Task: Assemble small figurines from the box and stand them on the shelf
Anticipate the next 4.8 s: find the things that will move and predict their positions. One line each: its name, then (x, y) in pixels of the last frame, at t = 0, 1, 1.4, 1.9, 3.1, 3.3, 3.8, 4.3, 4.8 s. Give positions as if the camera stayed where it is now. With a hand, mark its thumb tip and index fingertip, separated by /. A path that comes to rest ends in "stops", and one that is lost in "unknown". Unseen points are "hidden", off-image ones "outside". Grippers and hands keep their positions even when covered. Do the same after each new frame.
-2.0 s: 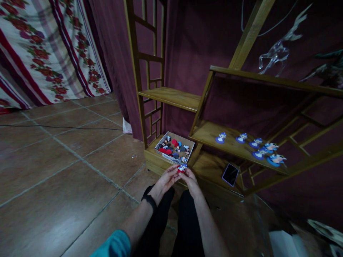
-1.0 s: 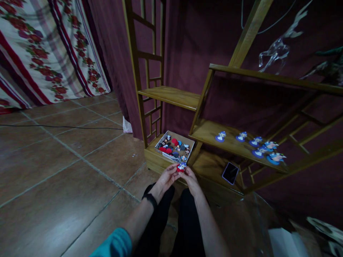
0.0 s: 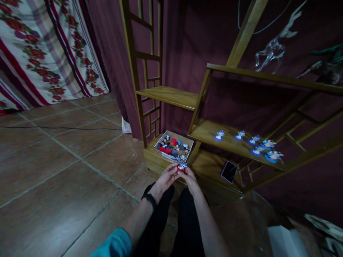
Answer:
white and purple figurine on red base: (182, 167) (183, 167) (182, 167) (181, 166) (178, 165) (178, 165) (180, 165) (182, 167) (187, 179)
left hand: (177, 169)/(178, 165) (178, 169)/(179, 164) (177, 168)/(179, 164) (177, 167)/(179, 165) (175, 166)/(179, 166) (175, 166)/(179, 166) (177, 167)/(179, 164) (178, 169)/(179, 165) (182, 181)/(183, 177)
right hand: (179, 172)/(180, 165) (180, 172)/(180, 164) (180, 172)/(180, 164) (179, 171)/(181, 165) (181, 171)/(181, 167) (181, 171)/(181, 166) (181, 171)/(181, 164) (181, 173)/(181, 166) (185, 188)/(186, 178)

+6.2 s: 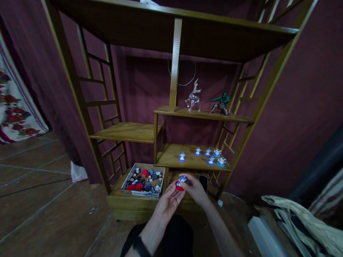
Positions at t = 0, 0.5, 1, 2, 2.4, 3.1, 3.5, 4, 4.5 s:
white and purple figurine on red base: (181, 183) (189, 167) (191, 147) (188, 150) stops
left hand: (175, 188)/(176, 181) (181, 172)/(184, 167) (173, 197)/(174, 192) (163, 219)/(165, 216) (162, 221)/(163, 218) (155, 213)/(158, 206) (156, 212)/(159, 202) (153, 209)/(157, 200) (154, 209)/(157, 199)
right hand: (182, 185)/(180, 177) (189, 169)/(187, 163) (189, 147)/(189, 144) (188, 152)/(188, 150) (189, 152)/(187, 150) (190, 148)/(188, 146) (196, 147)/(195, 145) (198, 153)/(195, 151) (190, 149)/(189, 145)

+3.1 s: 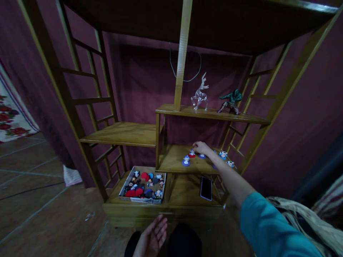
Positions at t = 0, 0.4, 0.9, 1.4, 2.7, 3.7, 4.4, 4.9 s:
left hand: (159, 225)/(161, 216) (160, 225)/(162, 212) (157, 221)/(160, 209) (157, 220)/(160, 208) (152, 220)/(159, 211) (119, 186)/(116, 184) (116, 181)/(114, 179) (117, 180)/(115, 178)
right hand: (194, 150)/(192, 147) (202, 149)/(200, 147) (203, 155)/(200, 152) (195, 151)/(193, 147) (195, 160)/(193, 156) (149, 192)/(147, 192) (142, 191)/(142, 187) (141, 193)/(142, 191)

